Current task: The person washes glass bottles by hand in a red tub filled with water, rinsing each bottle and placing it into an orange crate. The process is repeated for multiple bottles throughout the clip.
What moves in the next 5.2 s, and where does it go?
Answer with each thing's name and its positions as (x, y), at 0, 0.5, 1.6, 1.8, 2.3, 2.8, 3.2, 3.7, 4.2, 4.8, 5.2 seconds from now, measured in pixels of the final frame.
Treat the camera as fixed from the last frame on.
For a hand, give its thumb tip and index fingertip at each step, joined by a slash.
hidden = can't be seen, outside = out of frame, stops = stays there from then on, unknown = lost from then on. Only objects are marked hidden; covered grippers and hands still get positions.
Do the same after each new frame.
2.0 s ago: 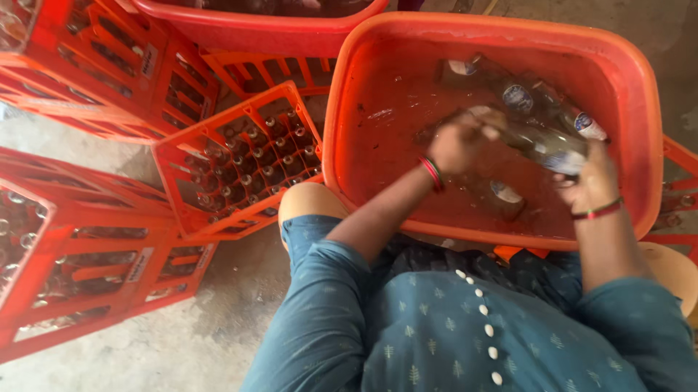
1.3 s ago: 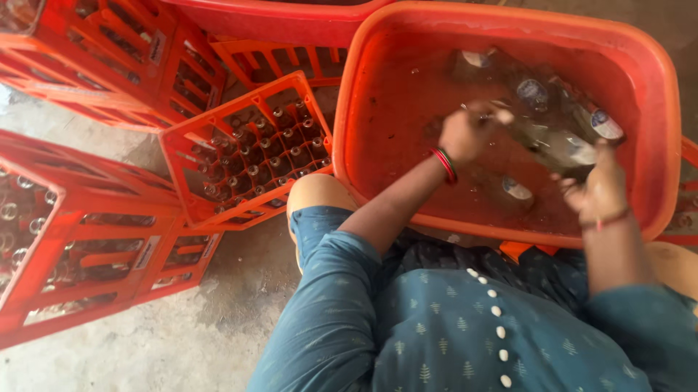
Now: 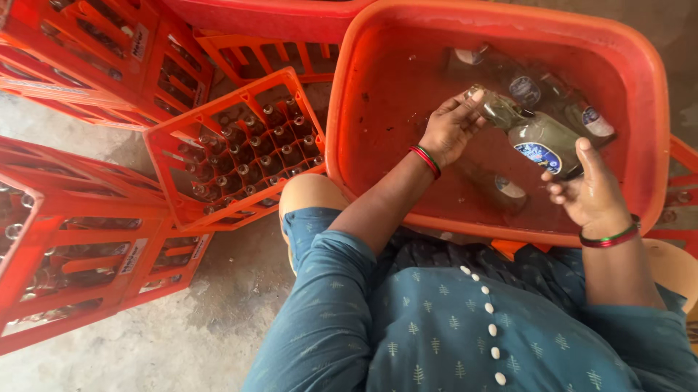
clear glass bottle with blue label: (532, 133) (553, 132) (563, 123) (564, 123) (565, 121) (567, 116) (569, 117) (569, 115) (571, 112) (572, 105) (560, 92)
left hand: (477, 92)/(478, 92) (483, 101)/(481, 106) (487, 97)/(497, 111) (488, 97)/(498, 111) (489, 97)/(500, 110) (488, 96)/(499, 109) (489, 95)/(500, 109) (490, 94)/(500, 112) (491, 92)/(502, 109) (489, 89)/(504, 104) (475, 81)/(490, 98)
right hand: (590, 140)/(559, 148) (603, 138)/(590, 138) (629, 123)/(617, 140) (629, 123)/(615, 141) (634, 123)/(614, 141) (634, 126)/(625, 135) (636, 124)/(625, 135) (638, 118)/(620, 133) (642, 114)/(618, 130) (636, 100)/(627, 110) (609, 91)/(622, 79)

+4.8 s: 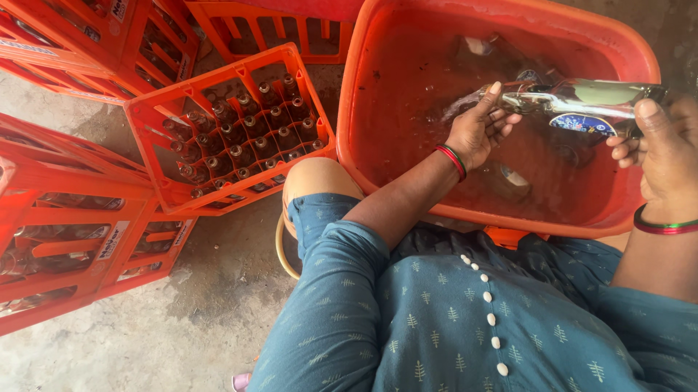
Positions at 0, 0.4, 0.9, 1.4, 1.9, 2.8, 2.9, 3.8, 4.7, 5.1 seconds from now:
clear glass bottle with blue label: (578, 105) (567, 91) (505, 132) (524, 152) (524, 152) (547, 118) (546, 114) (545, 97) (527, 100) (575, 133)
left hand: (496, 85)/(507, 100) (481, 75)/(493, 94) (493, 105)/(487, 107) (460, 161)/(459, 144) (458, 187)/(449, 172) (493, 100)/(498, 112) (492, 97)/(497, 110) (478, 98)/(493, 100) (526, 149)/(515, 82) (536, 183)/(558, 106)
right hand: (645, 102)/(631, 112) (622, 91)/(631, 82) (509, 174)/(537, 134) (527, 180)/(539, 151) (525, 185)/(541, 155) (572, 151)/(572, 99) (576, 147)/(576, 93) (580, 127)/(570, 64) (565, 109)/(536, 96) (613, 120)/(614, 100)

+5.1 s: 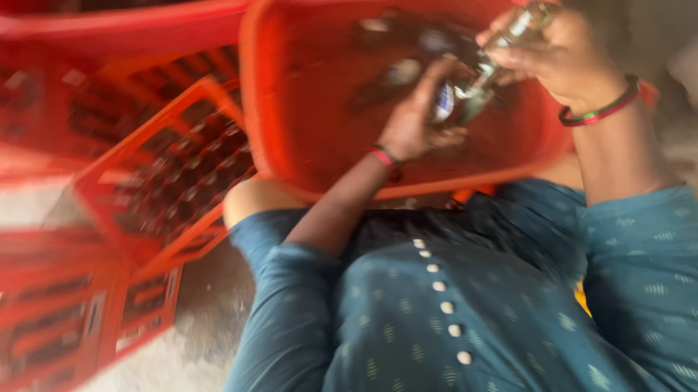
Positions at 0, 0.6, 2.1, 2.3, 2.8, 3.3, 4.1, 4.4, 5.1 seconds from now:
clear glass bottle with blue label: (480, 76) (628, 123) hidden hidden hidden hidden hidden hidden hidden
clear glass bottle with blue label: (439, 138) (439, 138) (461, 86) (434, 93) (410, 130) (410, 139) (401, 167) stops
clear glass bottle with blue label: hidden hidden hidden hidden hidden (470, 79) (462, 81) (441, 105) (451, 96)
left hand: (467, 135)/(454, 56) (383, 157)/(371, 119) (419, 57)/(388, 41) (383, 59)/(358, 59) (390, 108)/(361, 107) (387, 120)/(371, 108) (397, 90)/(396, 82) (388, 85)/(385, 83) (390, 90)/(385, 75)
right hand: (506, 52)/(504, 31) (626, 118)/(661, 108) (502, 66)/(499, 57) (470, 72)/(470, 69) (489, 83)/(497, 68) (480, 111)/(495, 67) (502, 68)/(493, 73) (490, 79)/(472, 96) (490, 73)/(481, 81)

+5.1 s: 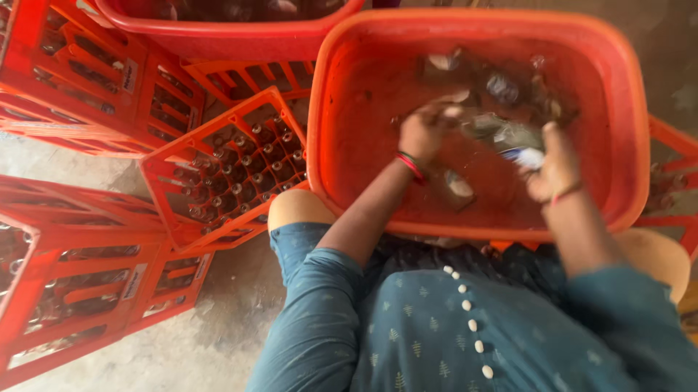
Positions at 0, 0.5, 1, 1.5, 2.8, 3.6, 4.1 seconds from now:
clear glass bottle with blue label: (506, 135) (512, 139) (509, 138) (500, 142) (521, 124) (529, 126) (533, 127)
left hand: (449, 117)/(447, 102) (452, 112)/(455, 100) (454, 108)/(456, 97) (454, 100)/(454, 88) (450, 90)/(460, 88) (467, 99)/(479, 102) (470, 102)/(482, 108)
right hand: (549, 122)/(538, 128) (563, 118)/(540, 126) (566, 123)/(537, 131) (549, 129)/(524, 132) (546, 139)/(565, 120) (555, 130)/(569, 119) (557, 132)/(569, 119)

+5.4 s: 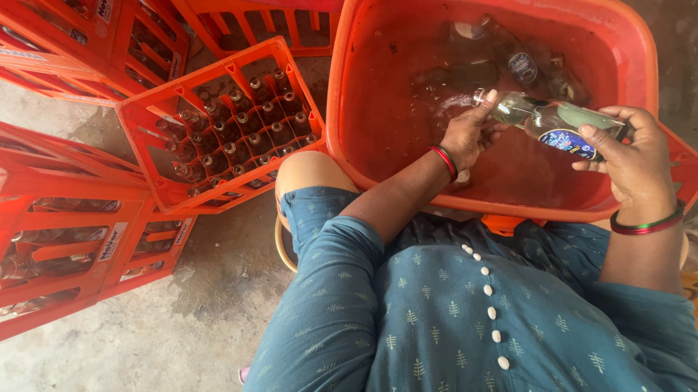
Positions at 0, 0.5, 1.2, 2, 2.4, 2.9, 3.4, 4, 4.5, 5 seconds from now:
clear glass bottle with blue label: (554, 123) (561, 121) (563, 118) (573, 116) (567, 104) (504, 143) (490, 146) (500, 142) (544, 130) (559, 114)
left hand: (494, 94)/(499, 110) (498, 96)/(504, 111) (498, 97)/(505, 116) (498, 96)/(512, 118) (500, 72)/(513, 86) (493, 120)/(489, 120) (483, 135)/(470, 123) (481, 129)/(472, 122) (495, 109)/(496, 117) (497, 96)/(503, 109)
right hand: (590, 128)/(605, 112) (600, 123)/(616, 112) (606, 125)/(630, 104) (611, 112)/(637, 90) (593, 131)/(627, 98) (515, 179)/(520, 143) (499, 172)/(504, 158) (515, 168)/(514, 143) (574, 154)/(580, 108) (584, 128)/(595, 81)

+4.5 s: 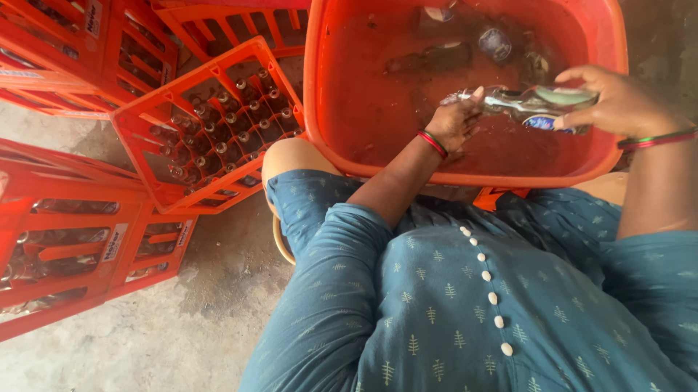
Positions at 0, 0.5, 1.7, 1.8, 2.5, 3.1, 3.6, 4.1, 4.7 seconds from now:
clear glass bottle with blue label: (529, 107) (540, 89) (528, 100) (525, 99) (673, 97) (623, 185) (602, 172) (539, 161) hidden
clear glass bottle with blue label: (537, 95) (537, 95) (537, 95) (537, 95) (537, 95) (537, 95) (537, 95) (537, 95) (533, 51)
left hand: (480, 91)/(482, 100) (478, 78)/(487, 91) (511, 99)/(525, 91) (508, 98)/(521, 89) (634, 128)/(693, 61) (506, 107)/(508, 84) (471, 124)/(471, 89) (452, 130)/(447, 113) (512, 70)/(504, 85)
right hand: (558, 127)/(561, 82) (564, 100)/(571, 52) (554, 91)/(567, 85) (551, 94)/(565, 86) unknown

